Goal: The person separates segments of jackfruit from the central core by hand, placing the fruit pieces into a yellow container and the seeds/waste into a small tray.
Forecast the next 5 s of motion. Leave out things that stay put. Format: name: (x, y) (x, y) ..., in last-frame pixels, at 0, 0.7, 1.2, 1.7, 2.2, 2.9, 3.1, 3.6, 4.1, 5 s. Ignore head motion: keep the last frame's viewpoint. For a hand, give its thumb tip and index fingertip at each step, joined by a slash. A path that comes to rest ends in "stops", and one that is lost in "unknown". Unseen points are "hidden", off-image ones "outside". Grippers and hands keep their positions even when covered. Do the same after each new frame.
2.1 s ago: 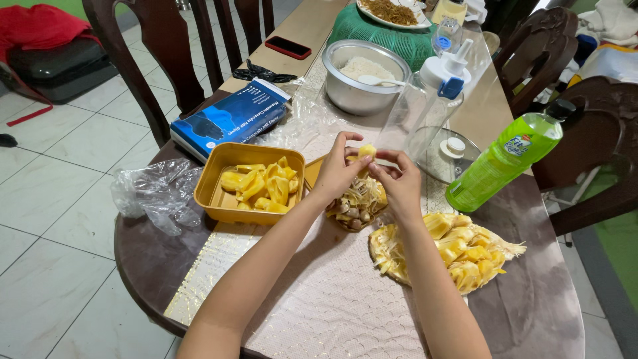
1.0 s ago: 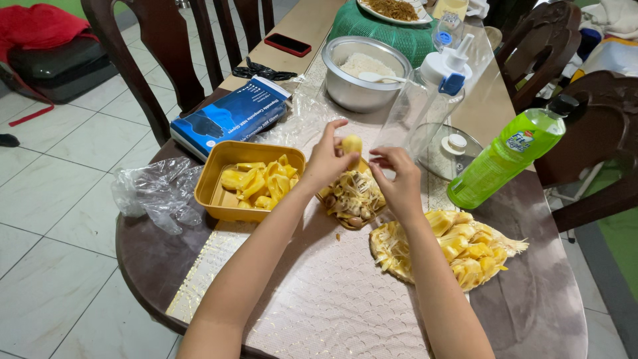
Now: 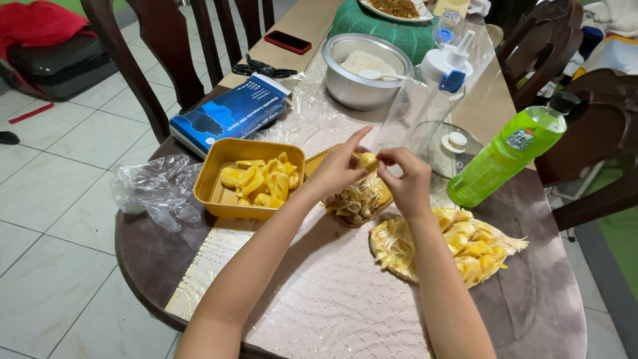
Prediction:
yellow jackfruit pod: (367, 161) (366, 159) (376, 166) (360, 144) (361, 157) (367, 153) (366, 152) (376, 159) (380, 160) (387, 157)
left hand: (367, 173)/(368, 120) (366, 168)/(369, 119) (363, 167)/(375, 126) (361, 150)/(360, 131) (356, 149)/(360, 141) (367, 161)/(367, 145) (367, 160)/(368, 142) (368, 162)/(363, 141) (369, 174)/(378, 161) (368, 174)/(369, 162)
right hand: (380, 163)/(380, 154) (379, 161)/(381, 156) (396, 156)/(398, 150) (372, 175)/(362, 170) (372, 159)/(372, 150) (370, 161)/(373, 147) (368, 163)/(373, 149) (379, 166)/(382, 154) (379, 166)/(378, 157) (387, 163)/(390, 152)

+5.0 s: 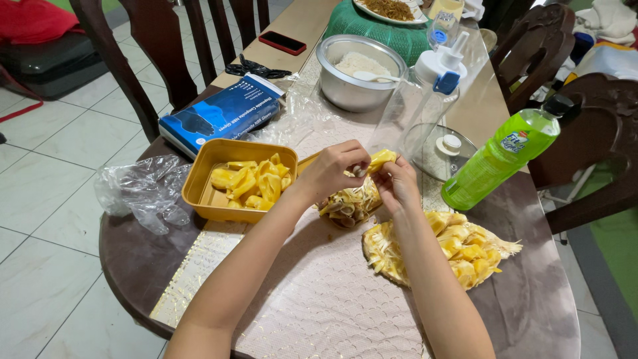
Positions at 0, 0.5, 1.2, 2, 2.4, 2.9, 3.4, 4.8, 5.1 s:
yellow jackfruit pod: (382, 160) (386, 159) (406, 155) (352, 166) (279, 168) hidden hidden hidden hidden
left hand: (362, 177)/(363, 165) (365, 175)/(360, 163) (332, 131)/(334, 129) (356, 165)/(353, 153) (283, 164)/(279, 156) (336, 156)/(338, 149) (417, 248)/(435, 227) (406, 257)/(398, 254) (416, 245)/(402, 239)
right hand: (382, 166)/(384, 154) (390, 166)/(391, 154) (402, 165)/(405, 151) (372, 170)/(369, 159) (359, 166)/(358, 167) (382, 178)/(374, 181) (454, 220)/(448, 215) (435, 228)/(452, 219) (434, 231)/(451, 219)

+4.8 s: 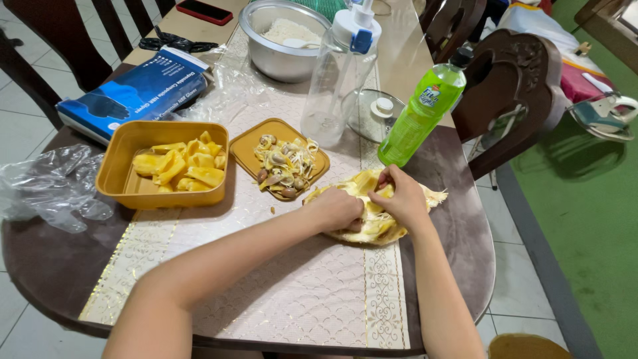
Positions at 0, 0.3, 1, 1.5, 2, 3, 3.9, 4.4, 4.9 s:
yellow jackfruit pod: (361, 209) (353, 205) (293, 124) (278, 129) (279, 127) (279, 136) (261, 113) (242, 100) (275, 121)
left hand: (347, 226)/(341, 224) (354, 214)/(341, 209) (300, 130)/(284, 133) (280, 129)/(274, 120) (280, 132)/(277, 124) (276, 143)/(280, 140) (261, 107)/(260, 122) (240, 95)/(242, 103) (277, 124)/(278, 120)
right hand: (370, 195)/(385, 185) (369, 197)/(384, 184) (358, 167)/(368, 168) (285, 140)/(289, 117) (290, 135)/(293, 117) (290, 144)/(290, 140) (286, 147)/(285, 143) (285, 148)/(291, 136) (289, 133)/(291, 126)

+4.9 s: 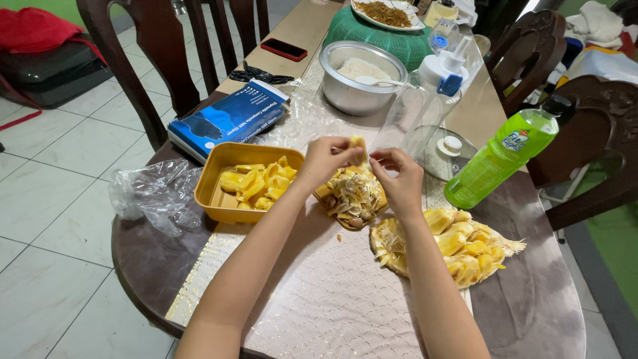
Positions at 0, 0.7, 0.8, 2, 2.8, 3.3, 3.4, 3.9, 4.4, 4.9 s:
yellow jackfruit pod: (358, 150) (371, 162) (371, 162) (370, 158) (352, 150) (355, 143) (357, 140) (360, 161) (362, 167) (369, 162)
left hand: (359, 152)/(358, 148) (369, 172)/(364, 167) (370, 173)/(364, 169) (370, 166)/(368, 162) (347, 147)/(351, 152) (347, 140)/(352, 141) (350, 139)/(353, 134) (364, 168)/(360, 159) (358, 176)/(358, 164) (359, 169)/(362, 159)
right hand: (372, 162)/(374, 155) (377, 161)/(380, 156) (378, 162)/(381, 159) (376, 164)/(377, 156) (370, 168)/(369, 164) (372, 164)/(372, 156) (385, 163)/(396, 145) (372, 162)/(367, 151) (368, 167)/(368, 158) (382, 158)/(377, 154)

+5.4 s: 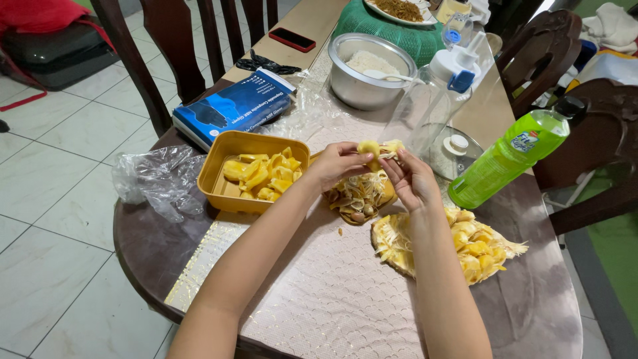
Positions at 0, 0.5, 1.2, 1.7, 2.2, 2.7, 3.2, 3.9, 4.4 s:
yellow jackfruit pod: (370, 151) (355, 144) (351, 125) (363, 144) (359, 149) (365, 143) (370, 148) (359, 149) (354, 152)
left hand: (372, 154)/(375, 151) (351, 136)/(354, 135) (350, 128)/(355, 115) (357, 135)/(355, 132) (355, 137)/(357, 138) (364, 148)/(362, 136) (360, 148)/(360, 133) (368, 155)/(366, 141) (355, 161)/(361, 144)
right hand: (404, 150)/(397, 149) (407, 150)/(400, 145) (395, 157)/(379, 158) (377, 158)/(377, 150) (374, 159)/(373, 156) (369, 165)/(368, 156) (380, 159)/(379, 157) (372, 167)/(367, 167) (380, 161)/(375, 159)

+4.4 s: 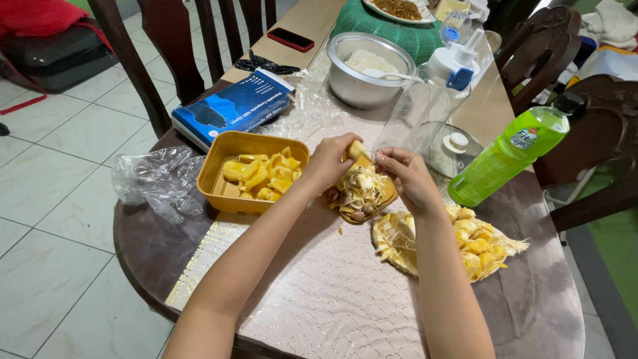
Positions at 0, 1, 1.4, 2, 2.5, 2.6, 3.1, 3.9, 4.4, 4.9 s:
yellow jackfruit pod: (354, 150) (356, 142) (352, 143) (371, 153) (367, 153) (367, 154) (360, 156) (360, 157) (370, 156) (370, 151)
left hand: (355, 158)/(360, 142) (364, 155)/(365, 135) (364, 156)/(352, 138) (367, 160)/(365, 139) (364, 161)/(360, 144) (363, 160)/(360, 145) (353, 152)/(345, 142) (357, 153)/(357, 138) (360, 144)/(350, 131) (357, 146)/(359, 139)
right hand: (380, 158)/(375, 157) (364, 169)/(370, 163) (371, 157)/(369, 152) (371, 160)/(373, 147) (376, 160)/(373, 151) (373, 160)/(372, 156) (376, 159)/(371, 154) (373, 162)/(369, 155) (385, 161)/(383, 156) (401, 153)/(401, 147)

